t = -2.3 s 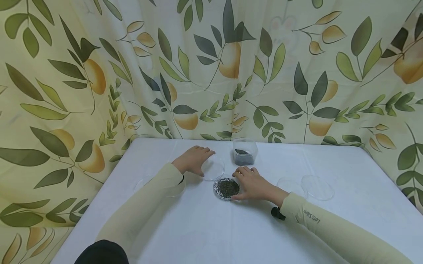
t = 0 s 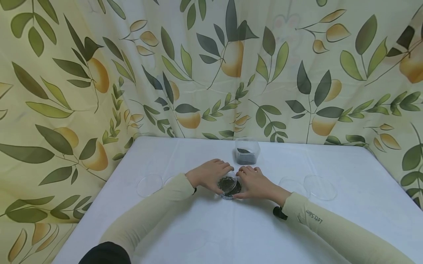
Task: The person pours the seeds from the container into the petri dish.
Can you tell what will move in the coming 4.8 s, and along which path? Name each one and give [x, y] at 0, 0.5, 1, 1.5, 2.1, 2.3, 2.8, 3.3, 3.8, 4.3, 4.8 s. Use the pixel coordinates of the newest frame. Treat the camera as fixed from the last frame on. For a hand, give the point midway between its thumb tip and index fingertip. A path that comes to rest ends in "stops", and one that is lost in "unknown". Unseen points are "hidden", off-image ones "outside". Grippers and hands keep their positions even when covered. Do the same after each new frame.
left hand: [236, 181] [240, 183] [241, 184] [241, 185] [241, 184] [240, 183] [230, 177] [208, 176] [187, 178] [177, 183] [178, 184]
right hand: [242, 187] [244, 188] [248, 188] [251, 185] [253, 176] [254, 172] [258, 159] [262, 151] [262, 146] stops

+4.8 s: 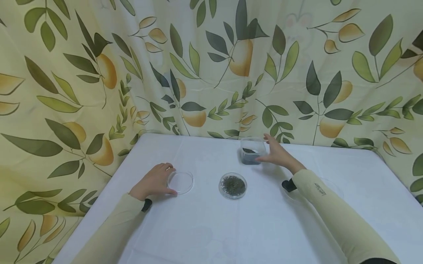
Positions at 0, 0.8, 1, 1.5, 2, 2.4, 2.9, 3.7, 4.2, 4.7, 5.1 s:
clear square plastic seed container: [252, 151] [252, 151] [252, 151] [252, 151] [252, 151] [252, 151] [251, 151] [247, 150] [245, 150] stops
right hand: [267, 146] [266, 142] [265, 143] [264, 145] [265, 151] [263, 152] [262, 152] [260, 150] [258, 149] stops

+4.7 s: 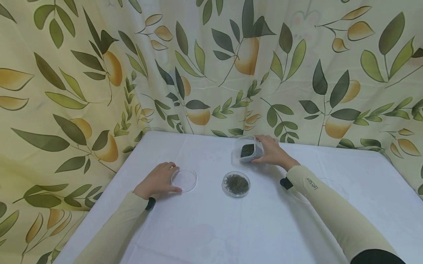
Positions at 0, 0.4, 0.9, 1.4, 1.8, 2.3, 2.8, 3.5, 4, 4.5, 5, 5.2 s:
clear square plastic seed container: [248, 150] [247, 150] [243, 147] [234, 144] [223, 142] [209, 144] [199, 148] [191, 153] [187, 155] stops
right hand: [260, 149] [260, 148] [256, 146] [245, 143] [235, 141] [220, 142] [210, 146] [201, 150] [198, 152] stops

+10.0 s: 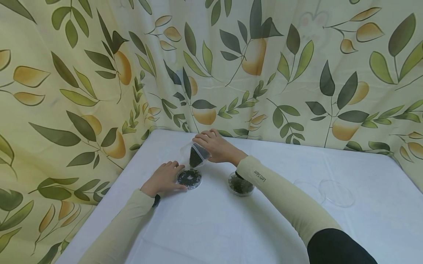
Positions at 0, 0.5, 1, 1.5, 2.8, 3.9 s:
clear square plastic seed container: [196, 155] [198, 154] [199, 154] [196, 155] [196, 155] [209, 150]
right hand: [207, 150] [209, 149] [211, 149] [208, 151] [207, 150] [221, 147]

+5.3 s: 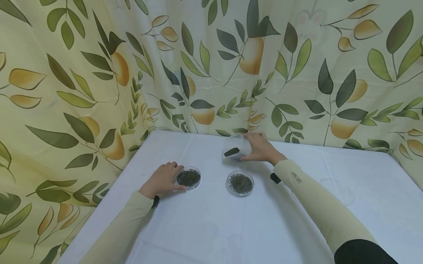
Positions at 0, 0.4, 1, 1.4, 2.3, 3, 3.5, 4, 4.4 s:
clear square plastic seed container: [236, 147] [239, 148] [244, 149] [247, 149] [252, 150] stops
right hand: [249, 147] [253, 147] [257, 147] [260, 149] [265, 153] [271, 152] [268, 149] [244, 149] [219, 155]

